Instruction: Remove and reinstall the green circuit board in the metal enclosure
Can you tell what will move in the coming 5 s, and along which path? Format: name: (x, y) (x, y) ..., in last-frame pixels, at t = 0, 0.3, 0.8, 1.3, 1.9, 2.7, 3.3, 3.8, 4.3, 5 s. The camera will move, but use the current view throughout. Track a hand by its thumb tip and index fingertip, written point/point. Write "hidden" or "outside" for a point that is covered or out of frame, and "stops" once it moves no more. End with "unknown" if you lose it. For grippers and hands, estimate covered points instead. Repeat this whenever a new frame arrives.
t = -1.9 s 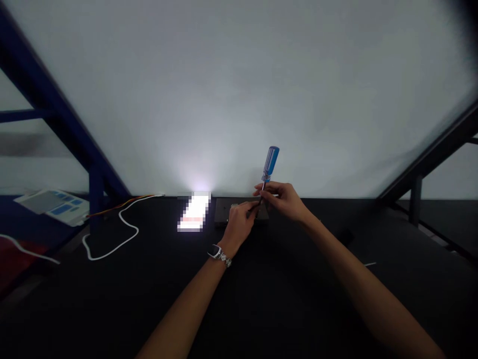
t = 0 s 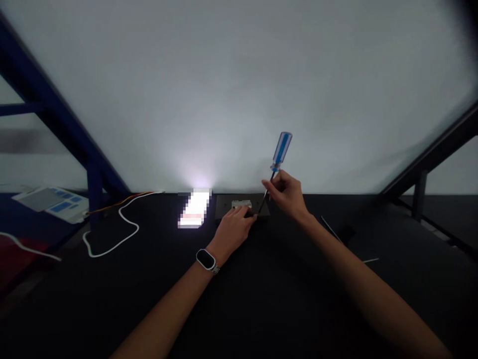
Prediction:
blue-handled screwdriver: (274, 171) (291, 186) (290, 207) (293, 208) (292, 209) (293, 208) (287, 183) (269, 167) (265, 171) (269, 171)
metal enclosure base with green circuit board: (242, 207) (242, 207) (242, 208) (238, 225) (241, 227) stops
left hand: (254, 220)/(259, 220) (253, 224)/(258, 211) (262, 222)/(254, 195) (256, 213)/(231, 198) (259, 220)/(256, 210) (266, 220)/(260, 204) (256, 223)/(257, 213) (256, 204)/(266, 195) (258, 203)/(263, 198) (252, 214)/(258, 212)
right hand: (265, 181)/(276, 188) (281, 198)/(287, 204) (283, 214)/(283, 221) (285, 210)/(287, 217) (286, 212)/(287, 219) (287, 212)/(283, 211) (278, 190)/(277, 188) (261, 178)/(260, 168) (260, 186)/(255, 171) (263, 183)/(259, 169)

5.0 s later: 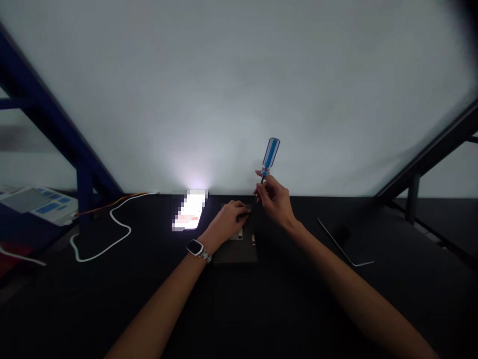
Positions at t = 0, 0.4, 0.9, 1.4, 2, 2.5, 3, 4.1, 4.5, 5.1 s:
blue-handled screwdriver: (265, 173) (265, 172) (266, 173) (263, 172) (260, 175) (262, 174) (257, 175) (261, 174) (265, 174) (256, 172)
left hand: (248, 216)/(254, 214) (247, 218)/(254, 211) (248, 217)/(254, 210) (255, 202)/(261, 200) (255, 205)/(253, 207) (256, 205)/(260, 202) (256, 206)/(252, 207) (254, 208)/(258, 207) (256, 209)/(253, 211) (257, 207)/(250, 210)
right hand: (259, 185)/(256, 171) (260, 185)/(256, 172) (259, 186)/(256, 173) (259, 188)/(252, 173) (253, 189)/(252, 188) (255, 188)/(255, 191) (252, 188)/(258, 194) (255, 189)/(248, 187) (252, 187)/(259, 190) (253, 189)/(252, 191)

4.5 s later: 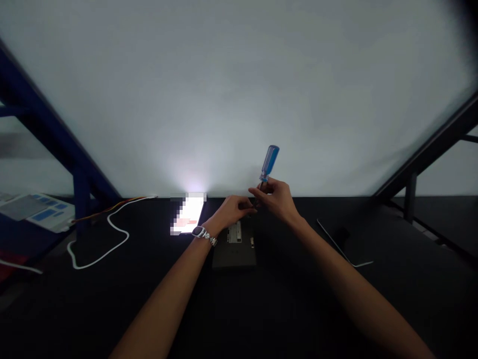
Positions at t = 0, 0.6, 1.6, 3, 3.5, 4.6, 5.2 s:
right hand: (251, 189)/(259, 193) (252, 191)/(251, 194) (253, 194)/(248, 188) stops

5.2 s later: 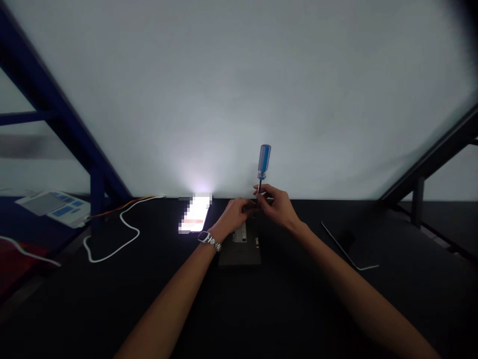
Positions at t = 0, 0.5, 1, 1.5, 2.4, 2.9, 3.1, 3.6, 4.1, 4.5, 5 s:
blue-handled screwdriver: (261, 177) (262, 177) (268, 174) (288, 173) (276, 220) (275, 219) (279, 220) (278, 229) (282, 243) stops
metal enclosure base with green circuit board: (240, 235) (240, 235) (240, 235) (240, 235) (252, 234) (252, 235) (252, 235) (252, 235) (254, 235) (257, 222) (250, 229)
left hand: (258, 210)/(259, 210) (258, 210)/(260, 211) (256, 211)/(259, 207) (249, 218)/(249, 219) (255, 220)/(255, 221) (239, 214)/(242, 212) (233, 214)/(234, 215) (231, 217)/(233, 217) (249, 228)/(248, 215) (249, 219)/(257, 209) (229, 204)/(244, 220)
right hand: (257, 196)/(254, 190) (258, 196)/(254, 192) (260, 190)/(259, 194) (273, 188)/(271, 191) (268, 222)/(266, 229) (270, 223)/(268, 229) (273, 224)/(277, 234) (277, 235)/(282, 242) (265, 233)/(268, 229) (272, 223)/(270, 205) (278, 228)/(270, 216)

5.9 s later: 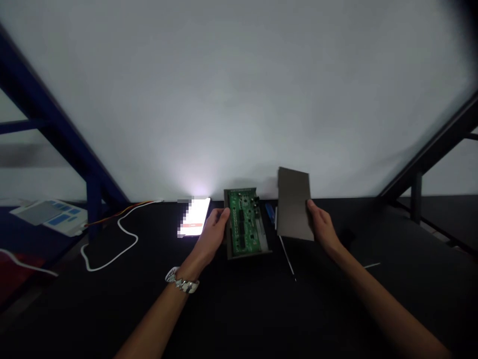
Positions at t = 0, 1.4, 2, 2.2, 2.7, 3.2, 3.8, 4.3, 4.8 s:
blue-handled screwdriver: (280, 235) (280, 235) (283, 231) (289, 229) (270, 186) (255, 181) (252, 185) stops
metal enclosure base with green circuit board: (246, 224) (261, 252) stops
gray metal enclosure cover: (294, 204) (245, 206) stops
left hand: (231, 210)/(231, 216) (246, 243)/(244, 227) (257, 214)/(255, 213) (262, 210)/(262, 213) (251, 214)/(256, 211) (251, 214)/(254, 209) (250, 214)/(252, 213) (251, 215)/(250, 214) (247, 226)/(249, 214)
right hand: (308, 203)/(301, 217) (256, 213)/(251, 211) (281, 235)/(289, 242) (286, 230)/(291, 236) (265, 200)/(270, 197) (252, 196)/(252, 192) (251, 201)/(248, 195) (252, 188)/(258, 190) (251, 186)/(258, 190)

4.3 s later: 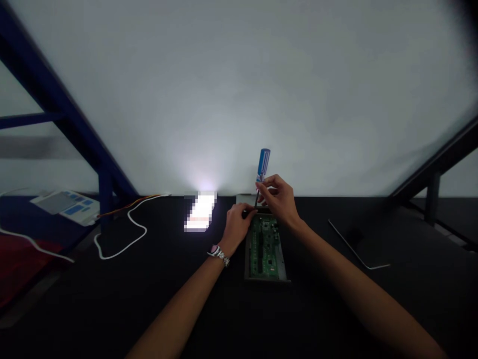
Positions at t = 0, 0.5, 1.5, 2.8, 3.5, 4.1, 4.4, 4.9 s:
left hand: (256, 211)/(256, 210) (252, 223)/(254, 210) (259, 207)/(264, 203) (260, 207)/(257, 212) (260, 207)/(264, 202) (260, 207)/(260, 208) (259, 207)/(261, 206) (259, 209)/(259, 209)
right hand: (258, 184)/(264, 187) (258, 182)/(265, 187) (260, 184)/(262, 187) (257, 190)/(262, 195) (257, 192)/(257, 195) (255, 193)/(260, 196) (256, 194)/(259, 200) (256, 193)/(259, 195)

